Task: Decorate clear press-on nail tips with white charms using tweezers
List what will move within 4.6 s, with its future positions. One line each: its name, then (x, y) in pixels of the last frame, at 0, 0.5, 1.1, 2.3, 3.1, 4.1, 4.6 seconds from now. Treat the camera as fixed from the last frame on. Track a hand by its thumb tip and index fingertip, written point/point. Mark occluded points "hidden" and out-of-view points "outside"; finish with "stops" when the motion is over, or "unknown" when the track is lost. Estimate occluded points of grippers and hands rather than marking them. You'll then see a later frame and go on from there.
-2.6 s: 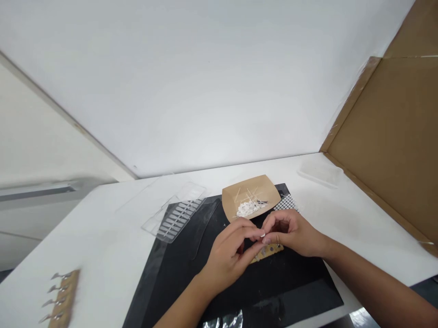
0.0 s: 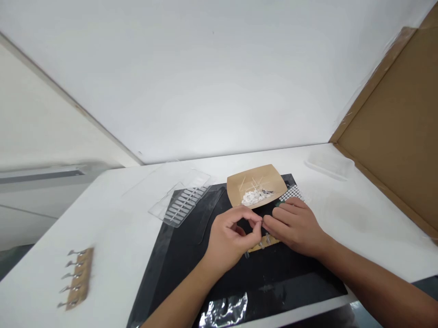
small metal nail-tip holder peg: (263, 224) (260, 226) (261, 222) (260, 229) (260, 233) (265, 229) (268, 231)
left hand: (258, 225)/(262, 224) (259, 228)/(258, 226) (264, 223)/(259, 222) (263, 234)/(256, 231) (264, 231)/(256, 232) (266, 236)/(265, 229) (266, 232)/(272, 235)
right hand: (266, 223)/(272, 226) (263, 223)/(271, 230) (264, 221)/(271, 226) (262, 227)/(270, 230) (262, 233)/(263, 233) (267, 230)/(263, 232) (274, 222)/(269, 230)

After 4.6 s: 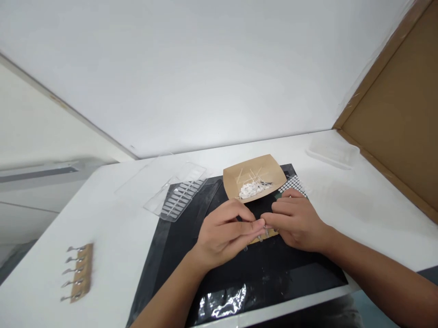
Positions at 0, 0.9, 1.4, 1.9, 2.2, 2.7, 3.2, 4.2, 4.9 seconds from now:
small metal nail-tip holder peg: (264, 225) (265, 224) (262, 226) (262, 225) (263, 226) (262, 223) (260, 217) (262, 207) (271, 198)
left hand: (261, 227)/(268, 231) (258, 225)/(265, 227) (259, 222)/(259, 222) (258, 223)/(261, 222) (259, 225)/(260, 225) (256, 223)/(259, 226) (254, 218)/(258, 222) (232, 192)/(233, 192) (267, 244)/(263, 226)
right hand: (270, 216)/(266, 224) (264, 225)/(267, 236) (264, 228)/(269, 241) (264, 229)/(269, 238) (266, 233)/(268, 238) (264, 231)/(262, 233) (261, 219)/(256, 222) (261, 210)/(260, 209) (269, 203)/(270, 202)

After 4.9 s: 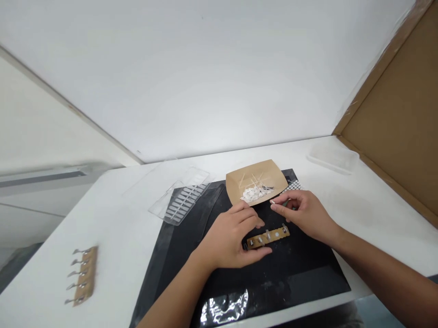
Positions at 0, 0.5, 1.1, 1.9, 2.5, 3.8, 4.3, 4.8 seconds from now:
small metal nail-tip holder peg: (274, 202) (278, 233) stops
clear press-on nail tip: (247, 251) (247, 251) (247, 251) (247, 251) (247, 251) (247, 251) (244, 251) (260, 216)
left hand: (270, 248)/(266, 229) (272, 249)/(267, 233) (268, 243)/(266, 235) (269, 247)/(265, 233) (268, 248)/(264, 236) (240, 255)/(236, 243) (244, 249)/(244, 253) (261, 217)/(257, 232)
right hand: (272, 206)/(273, 206) (276, 232)/(278, 234) (276, 238)/(275, 229) (282, 237)/(281, 234) (283, 239)/(282, 235) (282, 240)/(281, 233) (282, 240)/(281, 232) (282, 243)/(279, 226)

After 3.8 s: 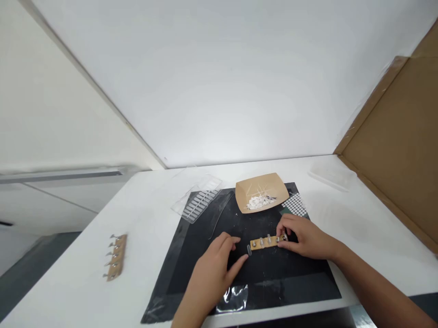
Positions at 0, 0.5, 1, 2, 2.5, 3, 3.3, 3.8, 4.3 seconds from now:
clear press-on nail tip: (249, 250) (248, 248) (261, 217) (276, 230) (276, 231) (282, 233) hidden hidden hidden
left hand: (244, 253)/(241, 243) (247, 249)/(247, 253) (264, 218)/(260, 232) (279, 230)/(274, 245) (278, 230)/(273, 245) (280, 232)/(279, 241) (279, 233)/(277, 242) (282, 235)/(273, 242) (283, 236)/(283, 239)
right hand: (281, 245)/(280, 238) (281, 245)/(280, 238) (280, 248)/(279, 232) (275, 235)/(272, 224) (276, 234)/(276, 223) (278, 242)/(276, 226) (278, 245)/(276, 230) (276, 239)/(272, 226) (277, 247)/(278, 232)

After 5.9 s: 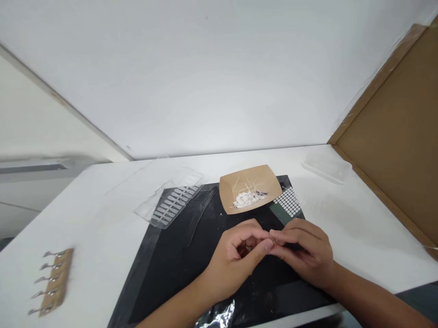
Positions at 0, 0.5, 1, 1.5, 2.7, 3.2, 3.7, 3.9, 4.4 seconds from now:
left hand: (273, 242)/(275, 247) (273, 240)/(274, 248) (275, 239)/(274, 250) (273, 237)/(269, 253) (261, 233)/(260, 237) (261, 241)/(262, 246) (266, 257)/(276, 252) (267, 257)/(273, 256) (269, 255)/(271, 252)
right hand: (271, 245)/(270, 235) (272, 242)/(275, 239) (269, 246)/(270, 233) (268, 245)/(268, 233) (269, 251)/(272, 239) (269, 249)/(275, 240) (270, 244)/(279, 243) (270, 245)/(279, 243) (275, 252)/(272, 226)

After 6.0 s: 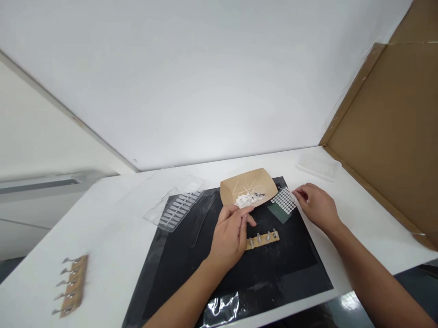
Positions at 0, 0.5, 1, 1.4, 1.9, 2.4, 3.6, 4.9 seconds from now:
green sheet of white adhesive dots: (283, 205) (281, 204) (278, 200) (279, 201) (274, 199) stops
left hand: (244, 217)/(254, 208) (227, 216)/(228, 204) (227, 214)/(232, 212) (229, 216)/(235, 215) (230, 217)/(236, 215) (231, 218)/(236, 216) stops
right hand: (295, 192)/(295, 197) (290, 198)/(282, 197) (281, 205)/(279, 205) (273, 205)/(275, 200) (273, 201)/(277, 205) (275, 200)/(279, 205) (277, 200)/(278, 204) (277, 198)/(280, 202)

